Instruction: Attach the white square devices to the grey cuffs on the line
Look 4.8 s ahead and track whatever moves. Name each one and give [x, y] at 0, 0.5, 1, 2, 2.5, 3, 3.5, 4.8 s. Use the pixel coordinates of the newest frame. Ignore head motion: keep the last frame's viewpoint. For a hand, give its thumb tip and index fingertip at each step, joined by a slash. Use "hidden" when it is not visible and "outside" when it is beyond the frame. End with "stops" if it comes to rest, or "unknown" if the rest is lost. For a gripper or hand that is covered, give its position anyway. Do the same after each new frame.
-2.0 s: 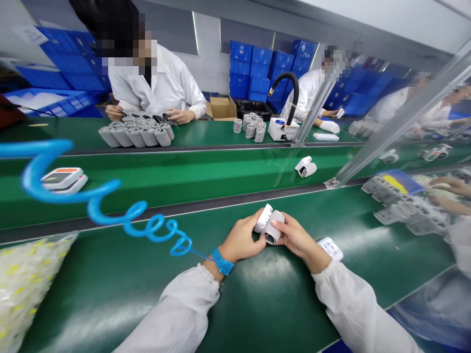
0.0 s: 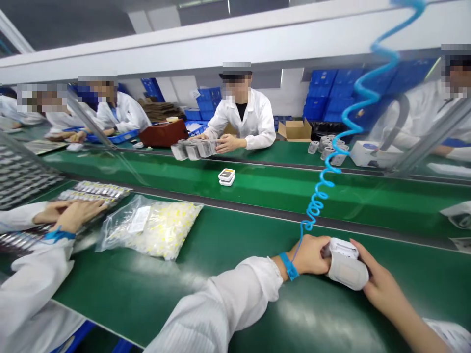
white square device: [343, 248] [344, 252] [357, 233] [382, 195] stops
grey rolled cuff: [347, 271] [348, 275] [362, 252] [390, 206] stops
white square device: [450, 335] [450, 335] outside [378, 278] [342, 240] [338, 238] [308, 227] [318, 234]
grey rolled cuff: hidden hidden hidden outside outside outside [355, 250] hidden
right hand: [355, 272]/[348, 243] [356, 268]/[356, 241] outside outside outside outside [359, 241]/[344, 236] unknown

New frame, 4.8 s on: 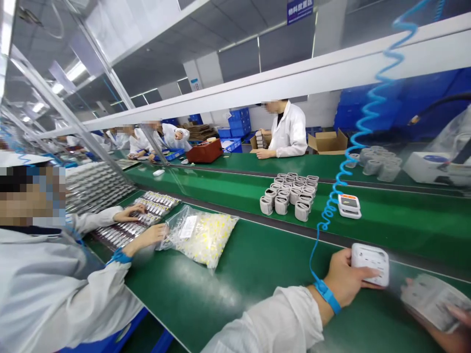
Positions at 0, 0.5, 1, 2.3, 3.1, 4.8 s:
white square device: [370, 265] [385, 275] [366, 262] [385, 270] [392, 282] [402, 300]
grey rolled cuff: hidden [443, 302] [432, 291] [416, 296] [415, 305] [412, 333]
left hand: [386, 274]/[372, 256] [395, 280]/[377, 264] [378, 272]/[362, 250] [400, 289]/[389, 262] [394, 309]/[409, 287] [398, 319]/[413, 304]

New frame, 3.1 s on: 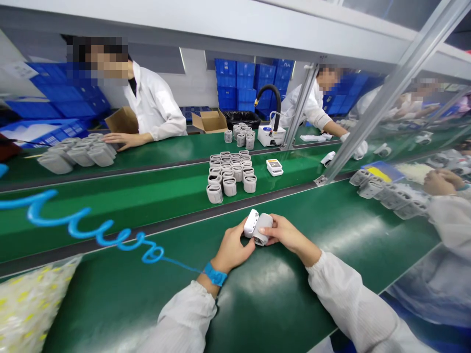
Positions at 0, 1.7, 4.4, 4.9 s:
white square device: [251, 223] [257, 230] [251, 219] [247, 219]
grey rolled cuff: [263, 228] [262, 247] [264, 229] [258, 232]
bunch of grey rolled cuffs: [230, 176] [230, 176] hidden [312, 194]
left hand: [254, 239]/[258, 219] [256, 244]/[261, 229] [252, 233]/[247, 215] [250, 234]/[247, 218]
right hand: [258, 230]/[259, 223] [268, 244]/[259, 219] unknown

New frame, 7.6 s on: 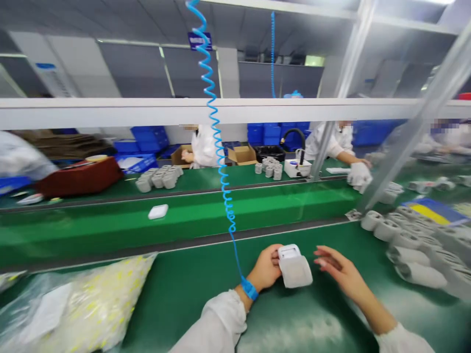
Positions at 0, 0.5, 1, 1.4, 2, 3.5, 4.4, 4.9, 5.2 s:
white square device: [289, 253] [280, 258] [282, 261] [285, 262] [281, 255] [274, 209] [283, 207] stops
grey rolled cuff: [296, 272] [288, 273] [289, 278] [291, 281] [287, 272] [274, 202] [284, 201] stops
white square device: [158, 211] [158, 211] [158, 211] [158, 211] [158, 211] [158, 211] [224, 202] [232, 208] [246, 230]
grey rolled cuff: [421, 275] [421, 275] [421, 275] [421, 275] [421, 275] [417, 279] hidden hidden [292, 247]
left hand: [294, 275]/[290, 253] [283, 277]/[282, 256] [283, 274]/[281, 253] [281, 278]/[282, 258] [278, 268]/[284, 259] [267, 205]/[265, 204] [240, 200]/[230, 200] [247, 211]/[242, 201] [247, 229]/[251, 225]

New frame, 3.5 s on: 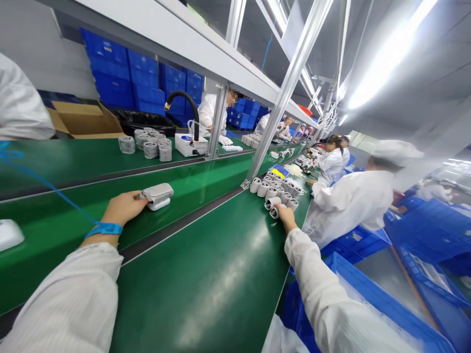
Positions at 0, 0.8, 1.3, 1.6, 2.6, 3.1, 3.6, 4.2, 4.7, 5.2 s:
white square device: [159, 203] [174, 196] stops
grey rolled cuff: [158, 192] [174, 187] stops
white square device: [9, 234] [52, 217] [82, 216] [101, 267] [161, 245] [168, 247] [178, 245] [178, 250] [185, 247] [192, 251]
grey rolled cuff: [276, 212] hidden hidden [194, 245] [186, 248] [189, 248] [192, 250] [194, 260] [184, 269] [197, 270]
left hand: [149, 198]/[145, 197] [71, 207]/[33, 216] [97, 224]/[76, 209] [99, 261]/[111, 248] [174, 250]/[166, 238] [176, 256]/[171, 237] [180, 269]/[181, 237] [184, 269]/[184, 245] [180, 265]/[189, 249] [198, 272]/[197, 252]

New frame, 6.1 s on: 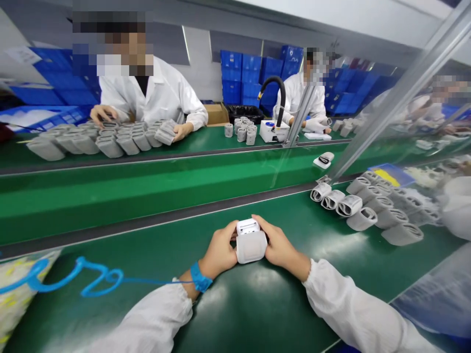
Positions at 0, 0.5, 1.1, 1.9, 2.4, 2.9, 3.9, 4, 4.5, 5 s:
white square device: [247, 227] [248, 230] [255, 229] [198, 168] [236, 167] stops
grey rolled cuff: [251, 247] [251, 249] [257, 248] [197, 179] [232, 180] stops
grey rolled cuff: [362, 220] [362, 220] [362, 220] hidden hidden [292, 225] [236, 229] stops
left hand: [249, 246]/[250, 233] [247, 244]/[252, 220] [246, 238]/[251, 218] [205, 179]/[208, 165] [180, 178]/[180, 175] [196, 192]/[202, 193] [217, 205]/[219, 204] [214, 206]/[218, 204] [208, 215]/[214, 219] [208, 216]/[216, 221]

